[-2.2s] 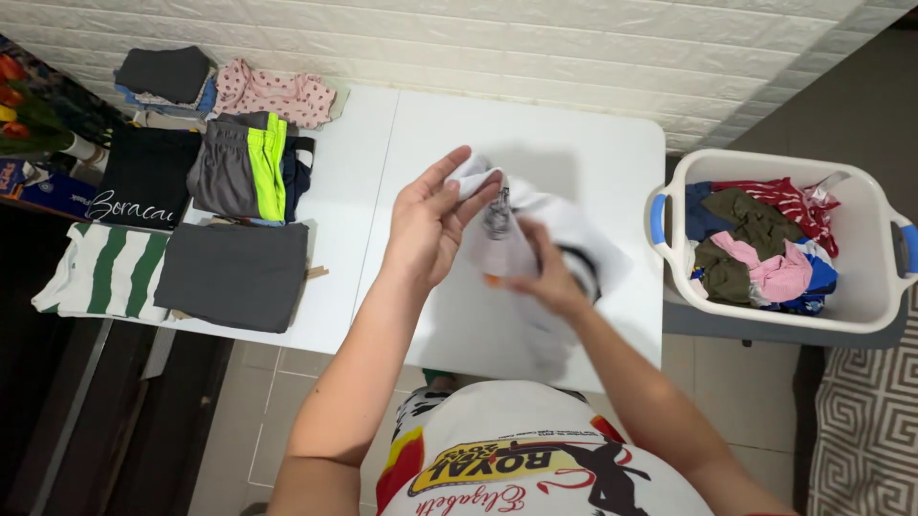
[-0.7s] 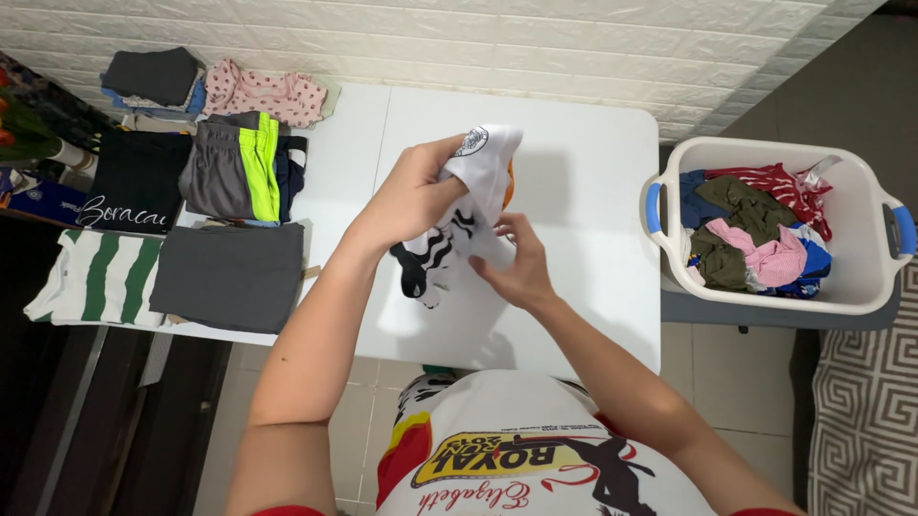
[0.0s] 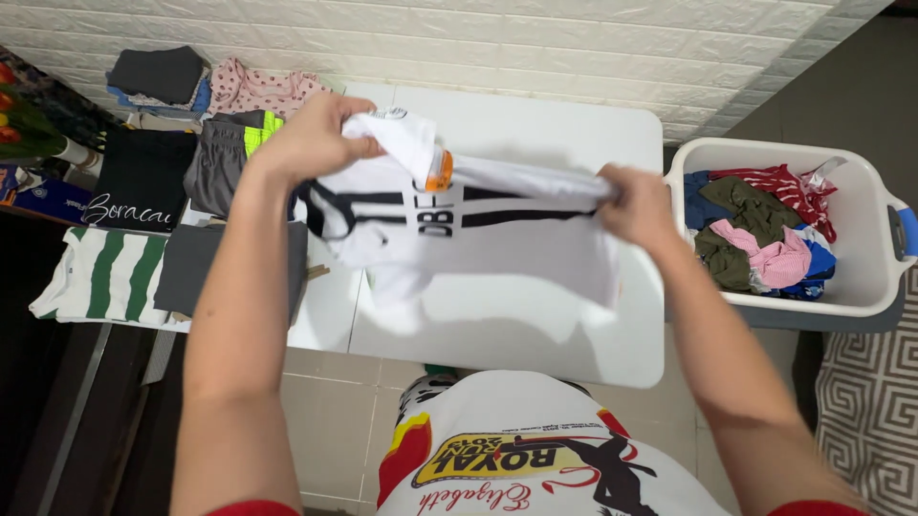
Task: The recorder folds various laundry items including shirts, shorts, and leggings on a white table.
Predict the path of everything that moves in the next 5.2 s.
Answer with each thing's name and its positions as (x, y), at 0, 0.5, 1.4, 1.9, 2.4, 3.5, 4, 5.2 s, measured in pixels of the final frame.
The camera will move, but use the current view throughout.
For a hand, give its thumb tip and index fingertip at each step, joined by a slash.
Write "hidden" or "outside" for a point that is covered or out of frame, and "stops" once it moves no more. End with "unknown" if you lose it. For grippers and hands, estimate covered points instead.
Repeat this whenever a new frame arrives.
white jersey with black stripes: (473, 222) (496, 126) (477, 229) (472, 226) (470, 226) (480, 248) (480, 259) (469, 251)
left hand: (384, 147)/(394, 128) (377, 137)/(382, 119) (386, 240)/(379, 242) (360, 233)/(357, 242) (361, 252)/(359, 258) (364, 304)/(359, 296) (355, 310)/(354, 308) (384, 261)/(385, 254)
right hand: (608, 200)/(599, 176) (660, 135)/(636, 116) (555, 256)/(573, 245) (573, 247)/(582, 234) (572, 246)/(574, 244) (591, 297)/(608, 276) (595, 309)/(599, 309) (427, 269)/(430, 260)

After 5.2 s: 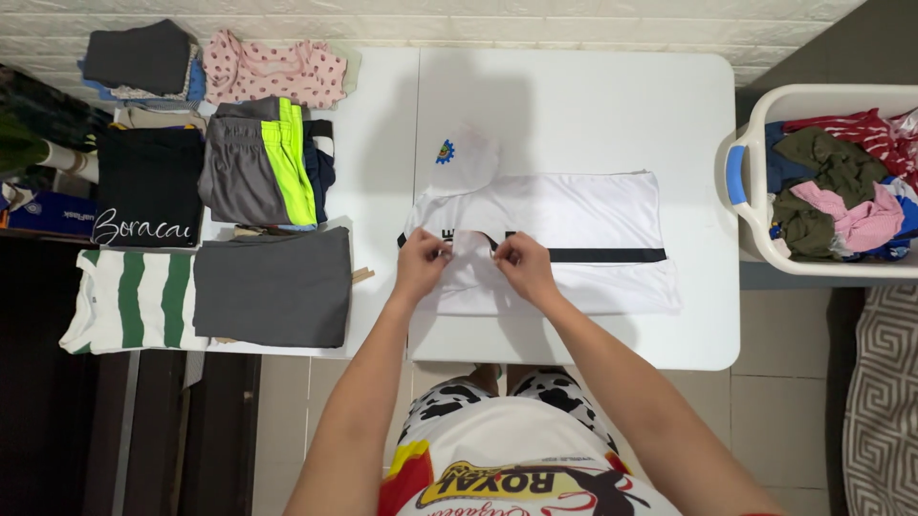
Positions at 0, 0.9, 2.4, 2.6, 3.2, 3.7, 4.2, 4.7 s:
white jersey with black stripes: (542, 236) (556, 232) (545, 241) (547, 238) (546, 227) (553, 256) (549, 263) (549, 251)
left hand: (449, 255)/(449, 248) (459, 189)/(472, 159) (432, 259)/(424, 262) (425, 222)/(417, 224) (449, 150)/(442, 144) (423, 287)/(427, 277) (428, 252)/(419, 258) (417, 203)/(412, 207)
right hand: (497, 260)/(500, 251) (666, 176)/(674, 176) (496, 272)/(506, 269) (559, 219)/(562, 221) (654, 171)/(668, 163) (688, 248)/(690, 244) (670, 256)/(686, 248) (669, 242)/(675, 210)

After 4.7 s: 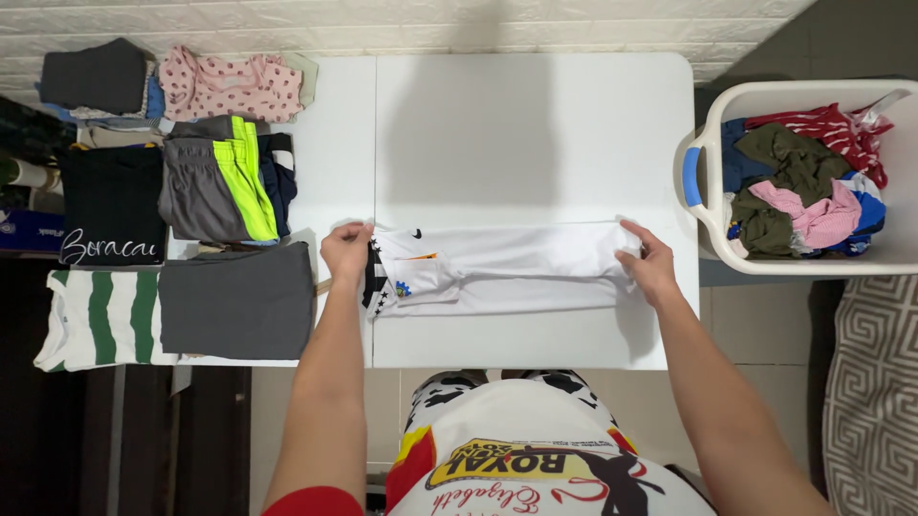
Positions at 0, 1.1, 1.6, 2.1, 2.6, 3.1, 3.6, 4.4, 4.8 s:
white jersey with black stripes: (502, 268) (511, 266) (491, 268) (481, 265) (476, 268) (481, 256) (439, 252) (437, 284) (345, 306)
left hand: (368, 224)/(363, 228) (470, 296)/(466, 257) (444, 246)/(469, 252) (425, 287)/(411, 250) (461, 262)/(449, 226) (457, 266)/(453, 260) (444, 272)/(443, 249) (347, 342)/(400, 333) (255, 363)/(267, 321)
right hand: (619, 256)/(624, 223) (630, 247)/(649, 242) (494, 290)/(494, 244) (531, 315)/(523, 295) (478, 266)/(482, 233) (521, 260)/(551, 252) (434, 336)/(433, 320) (436, 270)/(404, 286) (300, 315)/(295, 322)

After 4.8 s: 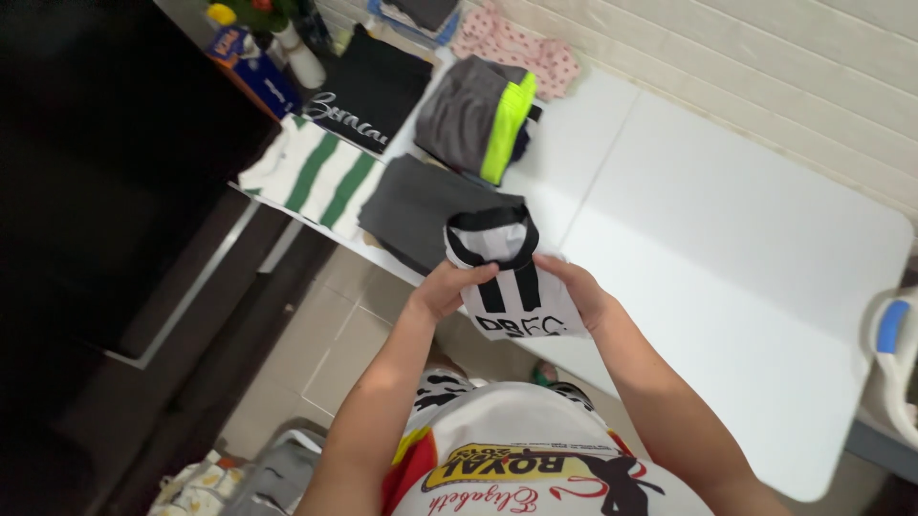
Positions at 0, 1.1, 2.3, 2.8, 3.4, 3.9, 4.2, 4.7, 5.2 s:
white jersey with black stripes: (509, 280) (332, 175) (324, 165) (329, 178) stops
pink baby leggings: outside outside outside outside outside outside outside outside (884, 354)
left hand: (491, 272)/(503, 247) (282, 162)/(278, 158) (357, 199)/(356, 154) (367, 174)/(359, 135) (537, 270)/(541, 222) (874, 393)/(886, 382) outside outside (867, 318)/(883, 320)
right hand: (541, 258)/(515, 262) (361, 162)/(357, 139) (375, 172)/(375, 132) (485, 200)/(535, 193) (610, 279)/(665, 262) (910, 432)/outside outside outside (829, 375)/(831, 357)

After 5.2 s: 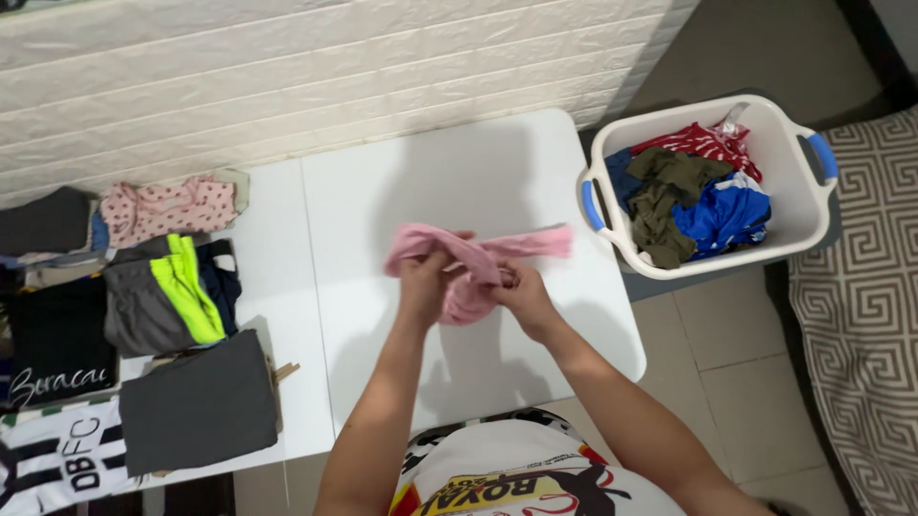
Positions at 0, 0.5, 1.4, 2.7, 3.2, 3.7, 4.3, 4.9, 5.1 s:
pink baby leggings: (466, 268) (426, 300) (349, 323) (364, 331) (312, 272) (388, 325) (388, 363) (384, 245) (371, 231)
left hand: (446, 246)/(459, 236) (429, 328)/(390, 284) (366, 254)/(369, 239) (311, 298)/(304, 293) (270, 255)/(255, 257) (288, 286)/(279, 290) (419, 319)/(416, 292) (345, 254)/(342, 258) (345, 299)/(353, 279)
right hand: (490, 287)/(488, 268) (461, 257)/(444, 249) (393, 254)/(387, 233) (449, 268)/(446, 260) (426, 222)/(438, 219) (438, 259)/(445, 251) (446, 300)/(456, 290) (442, 259)/(437, 231) (464, 323)/(457, 279)

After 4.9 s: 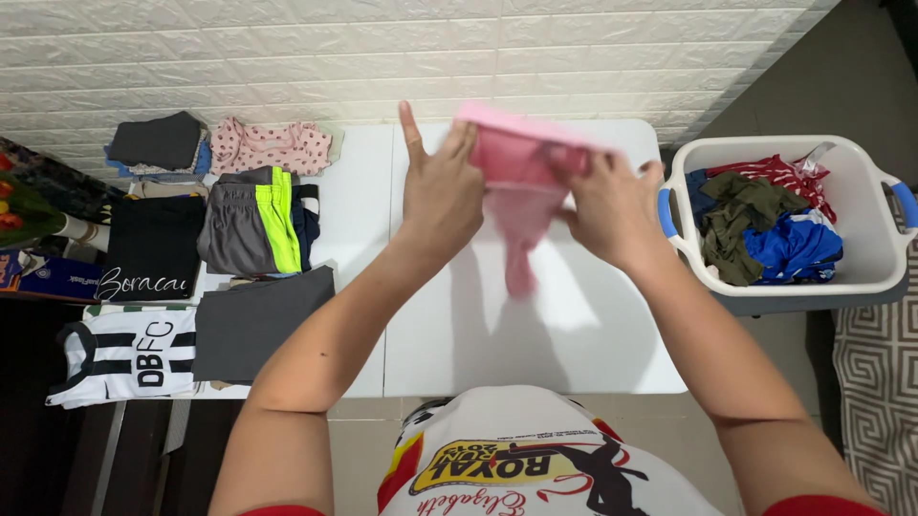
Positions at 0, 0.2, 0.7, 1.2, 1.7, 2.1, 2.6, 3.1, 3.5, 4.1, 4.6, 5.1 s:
pink baby leggings: (524, 183) (504, 174) (501, 216) (505, 232) (522, 273) (501, 229) (500, 216) (498, 238) (494, 248) (483, 213) (478, 269) (469, 272)
left hand: (465, 196)/(459, 201) (451, 241)/(457, 227) (432, 250)/(433, 259) (438, 194)/(440, 194) (414, 257)/(425, 243) (429, 195)/(426, 165) (428, 166)/(432, 177) (498, 230)/(529, 206) (495, 208)/(496, 196) (427, 191)/(443, 172) (365, 300)/(378, 280) (397, 271)/(384, 279)
right hand: (554, 218)/(553, 192) (556, 286)/(551, 247) (552, 269)/(554, 242) (565, 206)/(567, 192) (602, 258)/(610, 246) (564, 195)/(569, 177) (558, 175)/(560, 183) (517, 216)/(522, 190) (507, 230)/(508, 197) (533, 252)/(529, 237) (549, 306)/(542, 296) (555, 262)/(559, 264)

